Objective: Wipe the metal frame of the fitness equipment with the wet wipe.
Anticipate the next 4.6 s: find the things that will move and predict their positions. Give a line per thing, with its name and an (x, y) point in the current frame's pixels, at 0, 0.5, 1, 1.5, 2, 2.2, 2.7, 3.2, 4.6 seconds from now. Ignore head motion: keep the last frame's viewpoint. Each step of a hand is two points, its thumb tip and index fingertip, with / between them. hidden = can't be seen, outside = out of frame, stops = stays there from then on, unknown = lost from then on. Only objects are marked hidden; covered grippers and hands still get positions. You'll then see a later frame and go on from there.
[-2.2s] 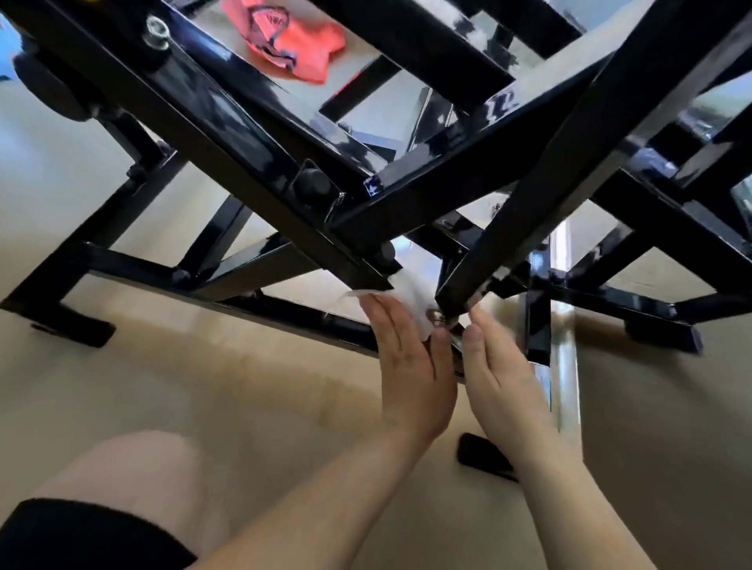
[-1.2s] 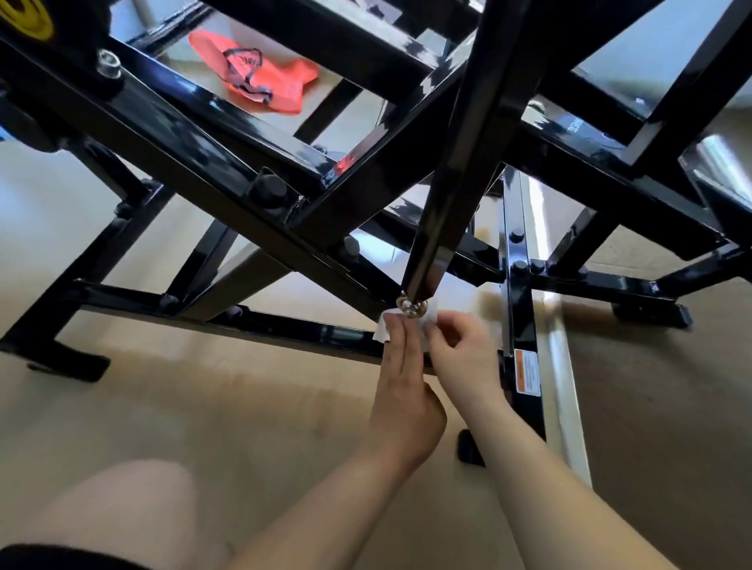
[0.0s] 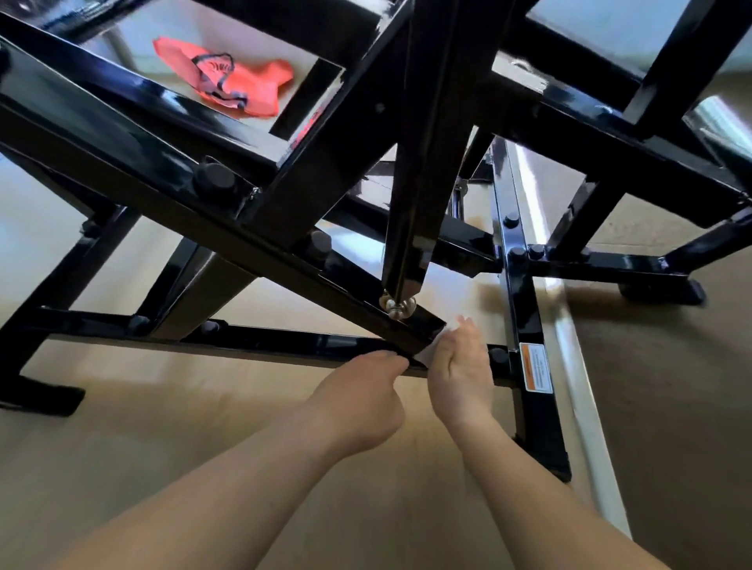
white wet wipe: (435, 344) (420, 332) (390, 335) (498, 349) (519, 347) (524, 344) (536, 306) (536, 307) hidden
left hand: (387, 381)/(412, 353) (362, 367)/(383, 359) (356, 367)/(383, 365) (423, 380)/(445, 382) (471, 401)/(473, 410) (460, 392)/(470, 389) (466, 387)/(465, 352) (472, 365)/(463, 343) (525, 429)/(526, 418)
right hand: (451, 328)/(451, 316) (419, 332)/(436, 304) (402, 325)/(412, 296) (514, 348)/(497, 345) (519, 369)/(536, 341) (524, 363)/(544, 335) (513, 328)/(520, 305) (513, 333)/(522, 307) (529, 375)/(543, 348)

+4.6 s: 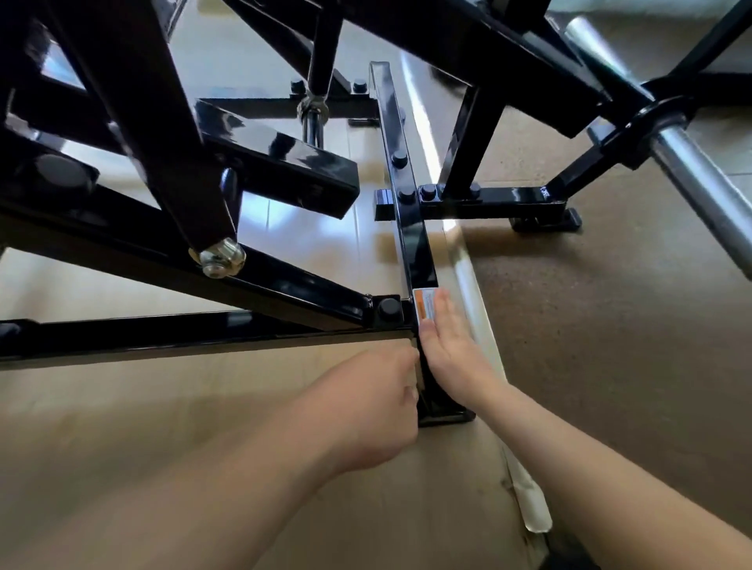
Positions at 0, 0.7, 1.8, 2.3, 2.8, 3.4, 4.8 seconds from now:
white wet wipe: hidden (474, 364) (448, 475) (390, 429) (391, 386) (394, 373) (389, 406)
left hand: (410, 383)/(414, 369) (407, 417)/(412, 389) (447, 439)/(454, 463) (357, 396)/(371, 399) (408, 430)/(406, 395) (398, 411)/(403, 382) (419, 457)/(404, 405)
right hand: (424, 321)/(438, 290) (481, 400)/(477, 354) (451, 472)/(452, 431) (480, 390)/(473, 356) (445, 387)/(435, 353) stops

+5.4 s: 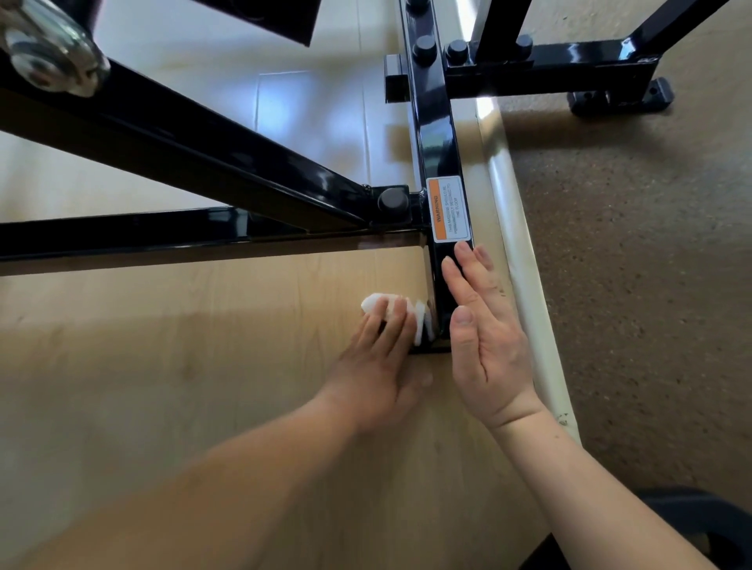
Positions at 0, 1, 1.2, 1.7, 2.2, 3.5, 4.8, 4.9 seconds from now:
white wet wipe: (394, 311) (397, 316) (397, 315) (422, 302) (454, 362) (452, 344) (349, 308) (305, 317)
left hand: (427, 373)/(410, 308) (422, 353)/(423, 341) (407, 344)/(421, 332) (462, 321)/(440, 279) (446, 376)/(446, 336) (380, 363)/(384, 326) (323, 289)/(351, 307) (298, 292)/(314, 314)
right hand: (462, 301)/(453, 258) (486, 304)/(456, 270) (480, 311)/(456, 275) (535, 318)/(482, 287) (450, 371)/(447, 356) (399, 441)/(441, 331) (346, 321)/(330, 305) (304, 330)/(283, 316)

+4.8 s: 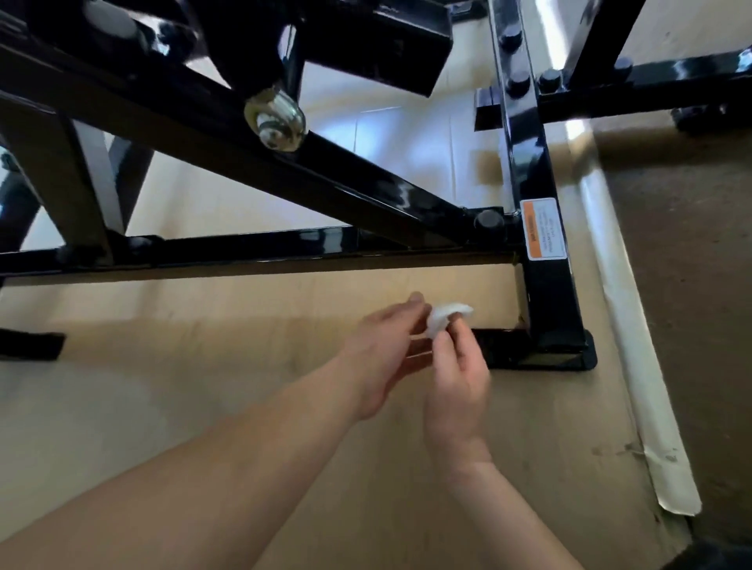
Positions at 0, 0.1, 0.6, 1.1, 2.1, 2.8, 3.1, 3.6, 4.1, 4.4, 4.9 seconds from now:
white wet wipe: (444, 316) (402, 322) (271, 350) (166, 306) hidden (49, 246) (34, 250) (11, 255) (34, 258) (3, 256) (14, 258)
left hand: (419, 298)/(442, 316) (397, 299)/(408, 321) (260, 359)/(259, 338) (124, 303)/(135, 304) (72, 250)/(72, 216) (67, 263)/(65, 234) outside (21, 272)/(43, 246) (39, 271)/(55, 241) outside/(5, 234) (2, 253)/outside
right hand: (441, 327)/(426, 312) (404, 332)/(385, 320) (270, 328)/(273, 329) (210, 298)/(203, 291) outside/(63, 212) outside/(65, 219) outside/(38, 239) (33, 226)/(79, 207) (41, 231)/(74, 202) (38, 233)/(71, 202) (34, 235)/(67, 204)

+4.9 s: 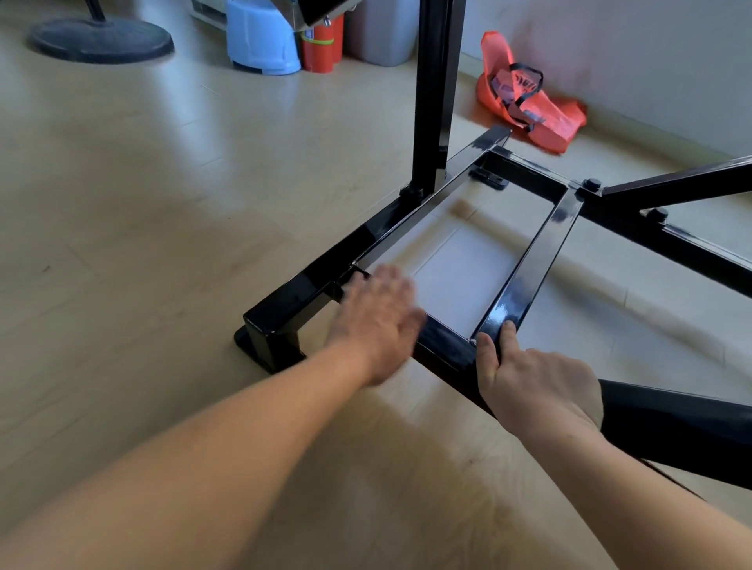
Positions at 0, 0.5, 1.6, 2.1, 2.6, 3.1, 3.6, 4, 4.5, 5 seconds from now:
white wet wipe: (427, 324) (437, 336) (398, 318) (377, 318) (407, 343) (444, 372) (499, 420) (500, 416) (513, 421) (268, 206)
left hand: (420, 310)/(410, 273) (464, 361)/(463, 315) (408, 334)/(391, 305) (433, 340)/(392, 308) (466, 368)/(418, 330) (504, 392)/(453, 353) (588, 437)/(510, 404) (605, 437)/(517, 382) (560, 436)/(518, 405) (320, 285)/(304, 221)
right hand: (486, 331)/(504, 307) (487, 330)/(503, 305) (493, 343)/(496, 312) (484, 334)/(501, 306) (482, 336)/(500, 308) (497, 324)/(497, 328) (560, 358)/(590, 420) (564, 352)/(556, 396) (566, 359)/(562, 397) (389, 326)/(394, 342)

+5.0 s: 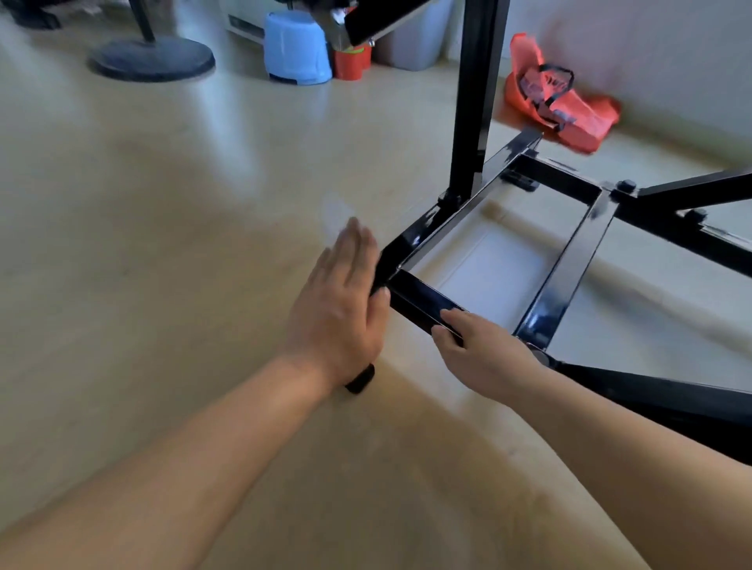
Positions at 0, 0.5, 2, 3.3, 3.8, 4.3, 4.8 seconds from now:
white wet wipe: (338, 219) (354, 305) (364, 291) (419, 214) (420, 215) (392, 235) (332, 273)
left hand: (383, 287)/(368, 231) (347, 309)/(357, 288) (355, 291)/(345, 260) (351, 283)/(332, 235) (344, 275)/(323, 245) (297, 284)/(286, 255) (266, 321)/(268, 278)
right hand: (439, 322)/(442, 337) (413, 296)/(427, 327) (379, 276)/(357, 259) (411, 214)/(417, 207) (414, 215)/(421, 205) (376, 247)/(383, 227) (337, 295)/(334, 261)

